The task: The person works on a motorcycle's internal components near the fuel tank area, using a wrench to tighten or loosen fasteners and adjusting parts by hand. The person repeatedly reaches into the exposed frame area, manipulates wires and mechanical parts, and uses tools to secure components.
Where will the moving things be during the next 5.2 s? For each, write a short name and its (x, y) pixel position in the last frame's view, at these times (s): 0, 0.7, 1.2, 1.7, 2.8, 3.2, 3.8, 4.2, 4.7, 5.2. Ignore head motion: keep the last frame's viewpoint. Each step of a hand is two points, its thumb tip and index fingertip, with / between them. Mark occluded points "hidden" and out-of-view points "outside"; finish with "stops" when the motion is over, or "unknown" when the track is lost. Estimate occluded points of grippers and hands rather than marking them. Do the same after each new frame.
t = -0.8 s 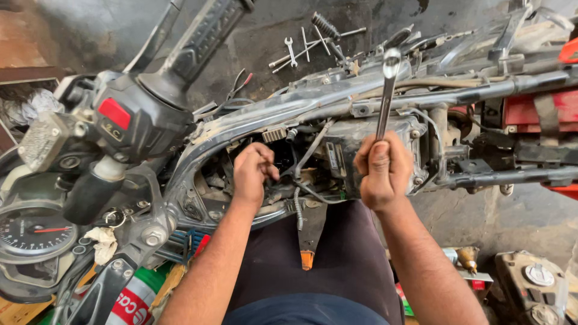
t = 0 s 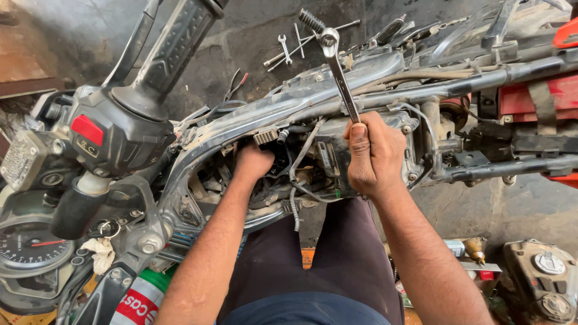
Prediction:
silver ring wrench: (349, 97) (341, 102) (345, 104) (344, 100) (347, 111) (333, 101) (340, 103) (342, 109) (336, 112) (333, 119)
left hand: (267, 153)/(265, 147) (267, 160)/(264, 155) (265, 155)/(267, 147) (271, 152)/(273, 149) (251, 149)/(252, 141) (263, 149)/(264, 145) (249, 140)/(246, 131) (260, 117)/(252, 111) (241, 112)/(236, 112) (242, 120)/(236, 121)
right hand: (356, 123)/(350, 134) (351, 126)/(346, 137) (350, 129)/(346, 139) (341, 132)/(345, 143) (343, 125)/(349, 138) (321, 133)/(335, 136) (331, 136)/(341, 139) (338, 132)/(340, 140) (355, 134)/(349, 141) (354, 138)/(349, 146)

